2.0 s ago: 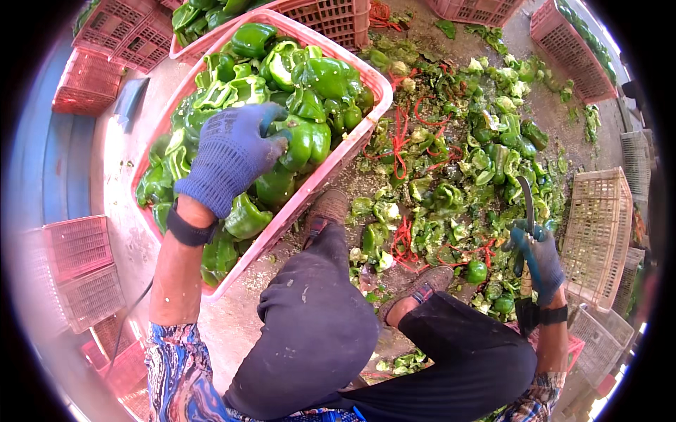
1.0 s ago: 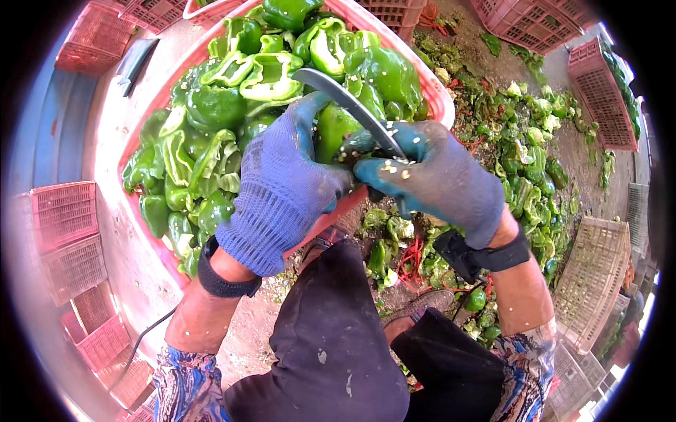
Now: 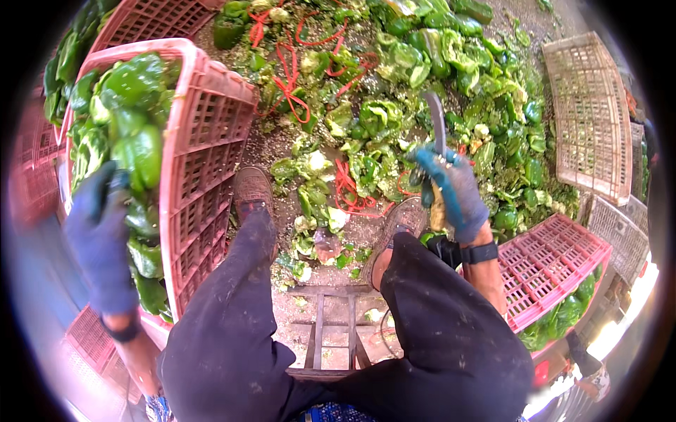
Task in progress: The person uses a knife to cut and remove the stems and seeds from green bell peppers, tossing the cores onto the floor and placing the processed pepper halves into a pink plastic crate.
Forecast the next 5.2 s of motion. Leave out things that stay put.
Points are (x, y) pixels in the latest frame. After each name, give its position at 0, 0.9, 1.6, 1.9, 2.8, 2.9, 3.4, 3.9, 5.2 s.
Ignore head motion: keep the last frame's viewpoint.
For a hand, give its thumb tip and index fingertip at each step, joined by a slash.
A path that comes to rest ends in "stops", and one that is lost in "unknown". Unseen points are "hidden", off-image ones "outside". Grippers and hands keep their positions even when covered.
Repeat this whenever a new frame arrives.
curved knife with wooden handle: (440, 146) (423, 200) (362, 188) (402, 174) (406, 160) (404, 156) (416, 151) (437, 140) (399, 173)
small glossy green pepper piece: hidden hidden hidden hidden (369, 164) (365, 162) (378, 159) (350, 114) hidden
left hand: (114, 178)/(108, 160) (345, 160)/(346, 152) (297, 120)/(296, 108) (329, 148)/(337, 128) (368, 136)/(364, 149) (362, 130)/(355, 144) (384, 159)/(378, 155) (347, 161)/(339, 90) (282, 7)/outside
right hand: (414, 150)/(408, 158) (410, 209)/(403, 197) (357, 199)/(361, 186) (381, 186)/(382, 177) (385, 167)/(376, 161) (380, 169)/(373, 161) (402, 162)/(389, 163) (417, 145)/(396, 140) (377, 168)/(365, 168)

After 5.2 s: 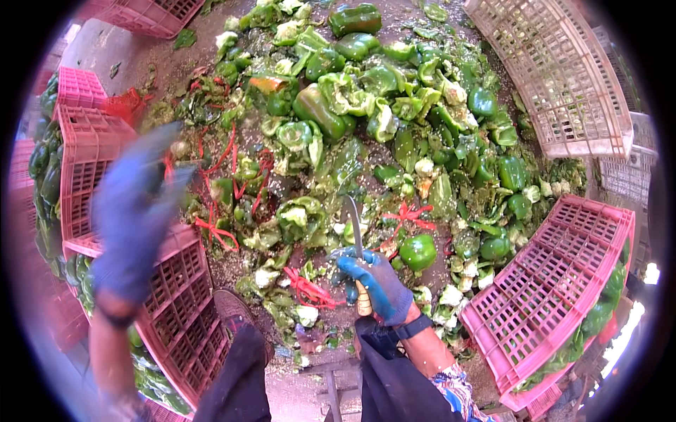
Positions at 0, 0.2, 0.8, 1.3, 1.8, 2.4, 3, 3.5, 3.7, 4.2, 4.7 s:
curved knife with wooden handle: (358, 248) (355, 257) (374, 251) (350, 158) (399, 200) (424, 225) (345, 230) (354, 237) (352, 240) stops
split green bell pepper: (299, 142) (298, 145) (295, 150) (308, 174) (326, 206) (305, 240) (323, 246) (335, 252) (329, 259) (328, 255) (327, 263)
left hand: (155, 176)/(147, 124) (288, 115)/(280, 77) (270, 157)/(269, 142) (276, 182)/(274, 164) (288, 215)/(289, 188) (282, 236)/(275, 233) (303, 276)/(306, 237) (309, 282)/(315, 247) (309, 285)/(310, 252) (301, 288)/(306, 253) (318, 275)/(321, 235)
right hand: (330, 256)/(324, 256) (334, 261)/(327, 258) (347, 253)/(347, 245) (332, 169)/(338, 172) (356, 216)/(357, 209) (364, 236)/(369, 222) (322, 253)/(313, 246) (325, 265)/(321, 250) (326, 273)/(322, 256) (334, 268)/(319, 246) (333, 262)/(314, 254)

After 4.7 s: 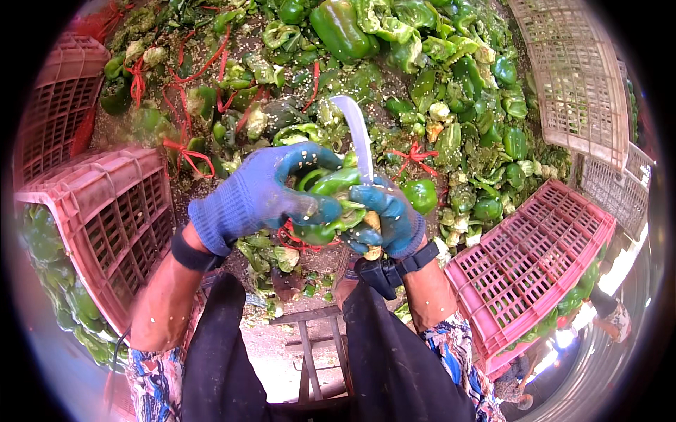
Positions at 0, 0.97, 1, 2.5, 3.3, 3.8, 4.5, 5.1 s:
curved knife with wooden handle: (365, 171) (347, 191) (347, 189) (366, 171) (628, 168) (366, 193) (384, 190) (337, 183)
split green bell pepper: (333, 197) (322, 223) (322, 222) (323, 230) (308, 200) (313, 184) (341, 196) (124, 255)
left hand: (326, 210)/(327, 164) (304, 216)/(310, 169) (306, 216)/(310, 167) (301, 222)/(309, 187) (281, 197)/(285, 175) (243, 197)/(245, 197) (289, 236)/(302, 174) (130, 317)/(108, 258)
right hand: (347, 195)/(320, 185) (313, 212)/(300, 210) (317, 208)/(299, 210) (327, 184)/(318, 172) unknown

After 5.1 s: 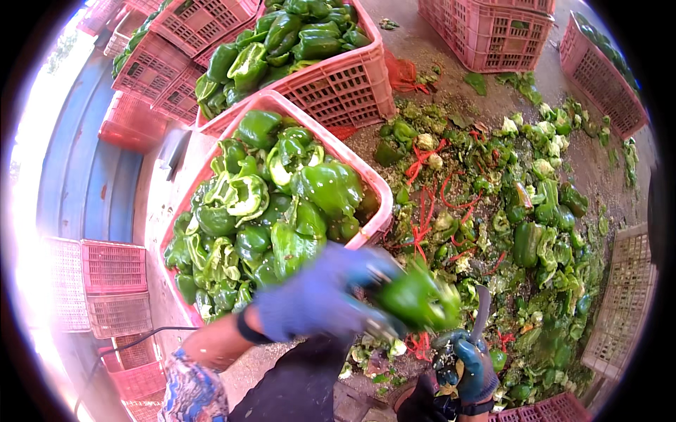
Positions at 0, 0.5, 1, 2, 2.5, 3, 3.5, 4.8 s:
curved knife with wooden handle: (477, 332) (449, 328) (489, 353) (464, 376) (469, 383) (523, 352) (518, 394) outside
split green bell pepper: (419, 300) (263, 150) hidden hidden hidden hidden hidden hidden
yellowish green bell pepper: hidden hidden hidden hidden (532, 252) (506, 341) (479, 379) hidden
left hand: (386, 329)/(397, 288) (218, 146)/(226, 150) (214, 140)/(225, 124) (520, 243)/(534, 204) (528, 262)/(531, 253) (524, 313)/(521, 320) (485, 357)/(488, 351) (462, 352)/(465, 344)
right hand: (464, 340)/(449, 337) (431, 328)/(421, 334) (476, 346)/(466, 341) (456, 366)/(458, 361) (461, 372)/(464, 367) (514, 344)/(511, 331) (507, 385)/(509, 373) outside

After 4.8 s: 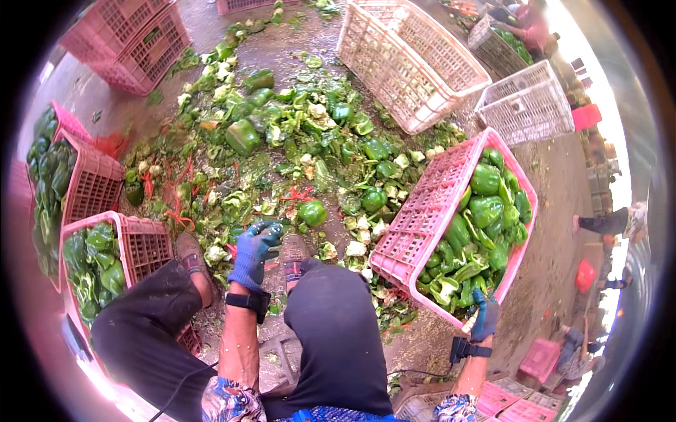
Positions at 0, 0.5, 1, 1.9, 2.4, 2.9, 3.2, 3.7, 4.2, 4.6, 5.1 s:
curved knife with wooden handle: (472, 319) (363, 217) (374, 181) (382, 147) (295, 145) (370, 223) (365, 237) (365, 196) (341, 204) (319, 221) (352, 233)
dark green bell pepper: (377, 149) (377, 149) (377, 149) (359, 142) (320, 148) stops
dark green pepper piece: hidden hidden hidden hidden (352, 170) (344, 175) (338, 178) (328, 184) (312, 208) (300, 235) (323, 229)
left hand: (268, 224)/(271, 219) (247, 220)/(244, 215) (310, 138)/(315, 119) (346, 146)/(349, 133) (281, 168)/(288, 148) (348, 178)/(350, 165) (348, 191)/(350, 183) (320, 181)/(322, 187) (305, 198)/(306, 200) (297, 223)/(299, 217) (234, 207)/(222, 187)
right hand: (473, 289)/(473, 289) (339, 223)/(335, 215) (351, 178)/(356, 174) (360, 146)/(364, 150) (287, 162)/(293, 154) (345, 215)/(353, 216) (344, 228)/(350, 229) (341, 192)/(345, 190) (315, 208)/(317, 210) (297, 228)/(298, 222) (322, 235)/(333, 229)

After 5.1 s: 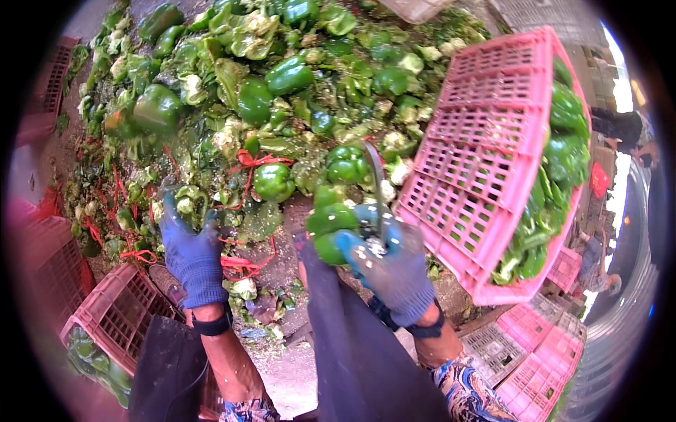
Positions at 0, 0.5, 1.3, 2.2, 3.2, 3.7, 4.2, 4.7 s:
curved knife with wooden handle: (380, 219) (548, 275) (522, 296) (529, 298) (372, 174) (345, 173) (318, 184) (360, 194)
dark green pepper piece: (332, 227) (526, 259) stops
pale green pepper piece with core: hidden hidden hidden (363, 166) (314, 200) (303, 207) (274, 230) (251, 236)
left hand: (192, 212)/(164, 195) (241, 229)/(236, 209) (391, 152)/(388, 145) (319, 152)/(325, 141) (309, 192)/(295, 161) (290, 199)/(285, 174) (268, 209)/(267, 197) (236, 207)/(247, 215)
right hand: (333, 238)/(347, 215) (536, 257)/(532, 259) (488, 276)/(487, 263) (501, 273)/(502, 252) (314, 210)/(317, 182) (322, 186)/(316, 188) (291, 228)/(283, 207) (329, 213)/(323, 201)

